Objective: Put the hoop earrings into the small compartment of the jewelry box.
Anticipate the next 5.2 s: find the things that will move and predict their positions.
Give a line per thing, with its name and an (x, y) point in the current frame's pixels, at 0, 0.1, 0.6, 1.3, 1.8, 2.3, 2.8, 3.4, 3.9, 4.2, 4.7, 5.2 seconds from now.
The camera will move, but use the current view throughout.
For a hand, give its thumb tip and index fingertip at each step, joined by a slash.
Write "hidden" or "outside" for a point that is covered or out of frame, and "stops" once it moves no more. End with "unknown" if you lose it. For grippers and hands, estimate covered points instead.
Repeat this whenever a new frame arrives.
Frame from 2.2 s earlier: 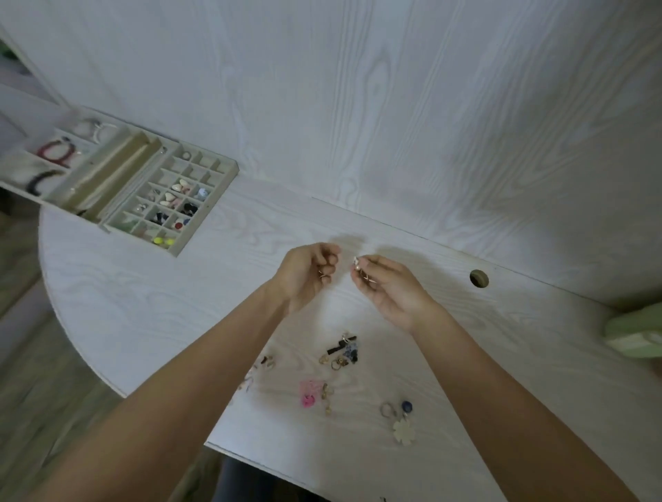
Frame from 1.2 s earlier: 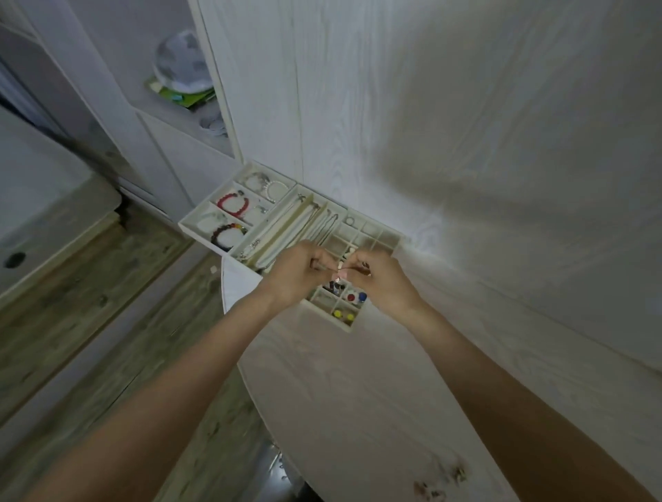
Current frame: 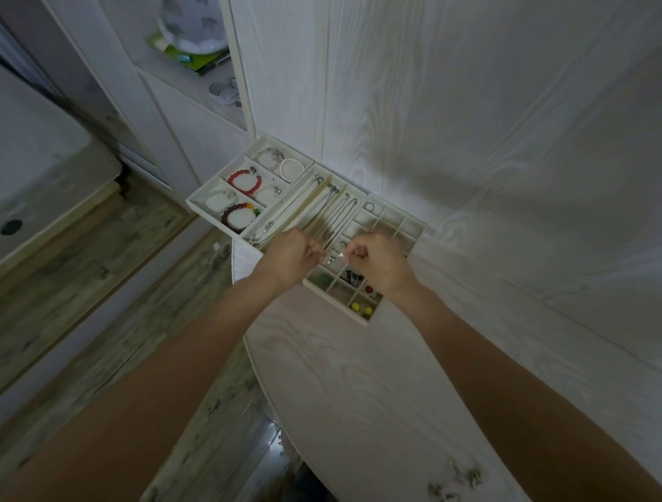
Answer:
left hand: (317, 249)/(324, 250) (304, 259)/(310, 260) (301, 267)/(315, 250) (298, 263)/(316, 245) (310, 253)/(311, 249) (311, 255)/(310, 252) (309, 252)/(308, 254) (328, 240)/(335, 229) (327, 243)/(336, 230) (326, 241)/(335, 228) stops
right hand: (348, 253)/(344, 257) (346, 256)/(342, 260) (341, 263)/(339, 269) (347, 260)/(347, 258) (343, 260)/(346, 245) (341, 256)/(346, 251) (368, 242)/(359, 241) (371, 224)/(369, 226) (364, 223)/(358, 223) (350, 231)/(350, 228) (363, 226)/(355, 226) (365, 226)/(358, 226)

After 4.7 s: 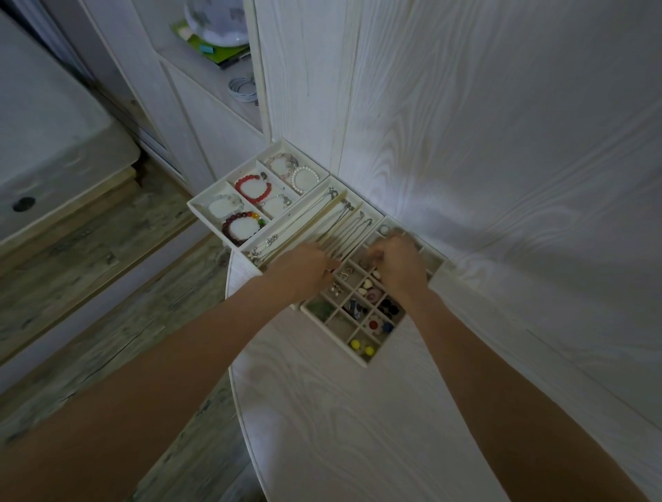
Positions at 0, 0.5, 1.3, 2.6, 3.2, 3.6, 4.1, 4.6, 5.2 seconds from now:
left hand: (332, 266)/(343, 258) (332, 263)/(344, 256) (334, 260)/(342, 254) (343, 214)/(365, 230) (319, 276)/(343, 249) (324, 274)/(345, 250) (322, 273)/(346, 249) (326, 269)/(345, 254) (324, 267)/(346, 252)
right hand: (375, 252)/(366, 251) (377, 252)/(369, 251) (369, 260)/(361, 261) (356, 256)/(352, 253) (402, 262)/(395, 256) (405, 261)/(398, 261) (392, 259)/(388, 256) (395, 257)/(393, 256) (393, 257)/(388, 261)

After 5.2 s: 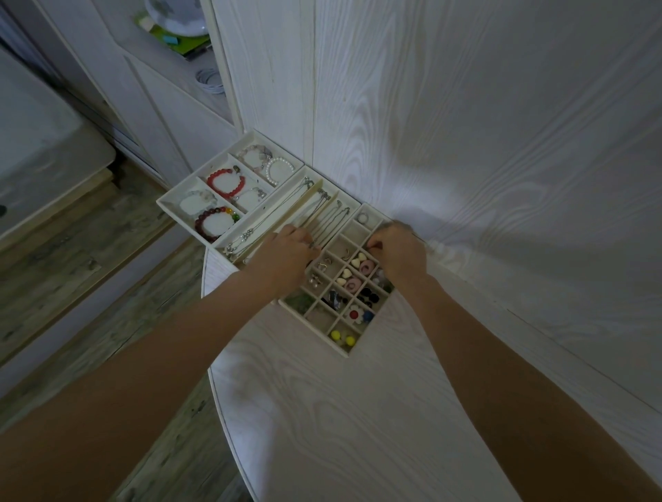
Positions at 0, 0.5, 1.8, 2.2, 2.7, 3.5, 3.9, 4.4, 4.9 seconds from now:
silver hoop earring: hidden hidden outside outside outside outside (351, 376) (287, 281) (320, 258)
small thin metal earring: hidden hidden outside outside outside outside (387, 382) (358, 287) (380, 287)
left hand: (300, 259)/(322, 243) (301, 258)/(322, 241) (425, 486)/(428, 458) outside outside outside (343, 381)/(353, 378) (277, 279)/(288, 277) (317, 256)/(328, 255)
right hand: (371, 246)/(367, 250) (383, 245)/(376, 245) outside/(451, 471) outside outside outside (394, 390)/(386, 379) (361, 294)/(355, 288) (383, 292)/(379, 288)

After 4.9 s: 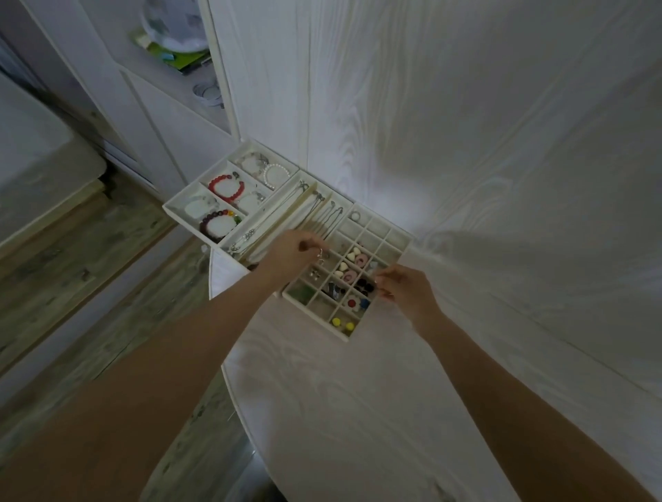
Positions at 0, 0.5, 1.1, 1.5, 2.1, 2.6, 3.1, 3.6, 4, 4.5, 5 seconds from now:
silver hoop earring: (320, 253) (327, 253) (331, 259) (326, 261) stops
small thin metal earring: (374, 276) (374, 274) (374, 274) (374, 275) (373, 273) (375, 273) (375, 273) (385, 262) (387, 245) stops
left hand: (316, 250)/(327, 249) (328, 246)/(330, 246) (334, 258)/(333, 254) (303, 249)/(319, 250) (314, 262)/(335, 254) (313, 263)/(335, 253) (312, 264)/(326, 255) (311, 261)/(335, 252) (307, 251)/(335, 233) (312, 247)/(338, 222) (309, 244)/(339, 220)
right hand: (378, 281)/(374, 278) (378, 276)/(375, 276) (377, 276)/(374, 275) (376, 276)/(373, 276) (376, 276)/(372, 276) (376, 277)/(372, 276) (376, 276)/(372, 276) (388, 264)/(383, 263) (386, 250)/(383, 252) (384, 251)/(382, 249) (393, 250)/(395, 254)

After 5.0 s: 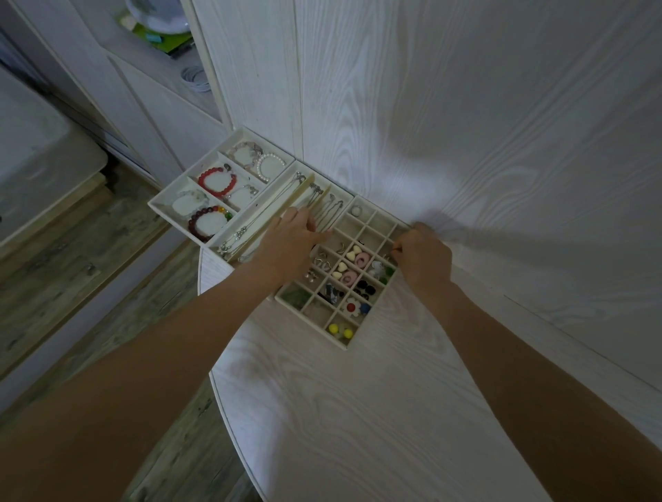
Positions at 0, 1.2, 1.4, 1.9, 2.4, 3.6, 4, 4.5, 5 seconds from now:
small thin metal earring: (391, 248) (388, 252) (388, 249) (388, 250) hidden (402, 269) hidden hidden hidden
left hand: (304, 243)/(336, 217) (304, 242)/(337, 218) (303, 242)/(336, 219) (302, 243)/(337, 218) (304, 244)/(337, 219) (408, 371)/(427, 362) outside/(417, 477) outside outside
right hand: (398, 248)/(399, 252) (400, 248)/(396, 252) (397, 247)/(398, 250) (397, 248)/(396, 254) (400, 243)/(399, 248) (466, 403)/(447, 375) outside/(454, 499) outside outside

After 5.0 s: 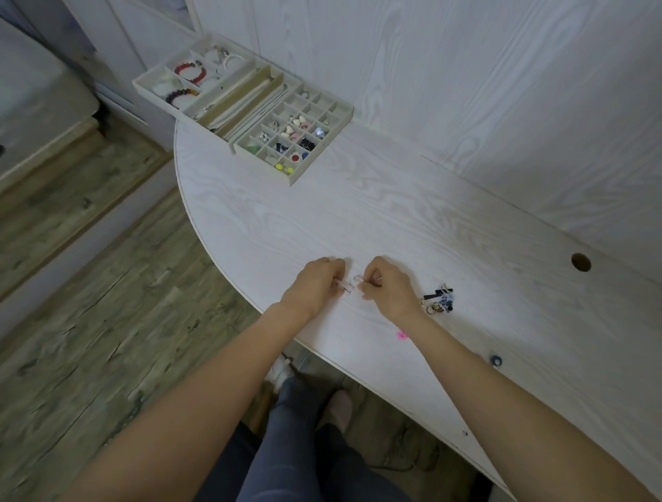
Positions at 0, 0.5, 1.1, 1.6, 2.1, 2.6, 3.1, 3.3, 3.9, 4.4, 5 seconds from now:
silver earring with dark accent: (359, 279) (370, 242) (338, 207) (290, 115) (270, 90) (300, 104) (313, 114) hidden hidden hidden hidden
bunch of small metal earrings: (343, 287) (356, 247) (334, 208) (265, 127) (260, 91) (269, 94) hidden hidden hidden (258, 93) (243, 99)
left hand: (334, 284)/(336, 283) (362, 241)/(365, 245) (345, 196)/(354, 200) (263, 122)/(265, 126) (260, 77)/(268, 86) (266, 81)/(274, 88) (253, 81)/(260, 89) (254, 78)/(262, 87) (253, 77)/(261, 84) (252, 81)/(264, 89) (242, 91)/(246, 93)
right hand: (362, 284)/(366, 282) (371, 238)/(375, 237) (339, 211)/(333, 207) (290, 111)/(284, 110) (268, 90)/(264, 89) (300, 104)/(299, 100) (319, 116)/(314, 117) (319, 117)/(315, 119) (319, 115)/(320, 116) (308, 93)/(308, 97) (263, 93)/(257, 87)

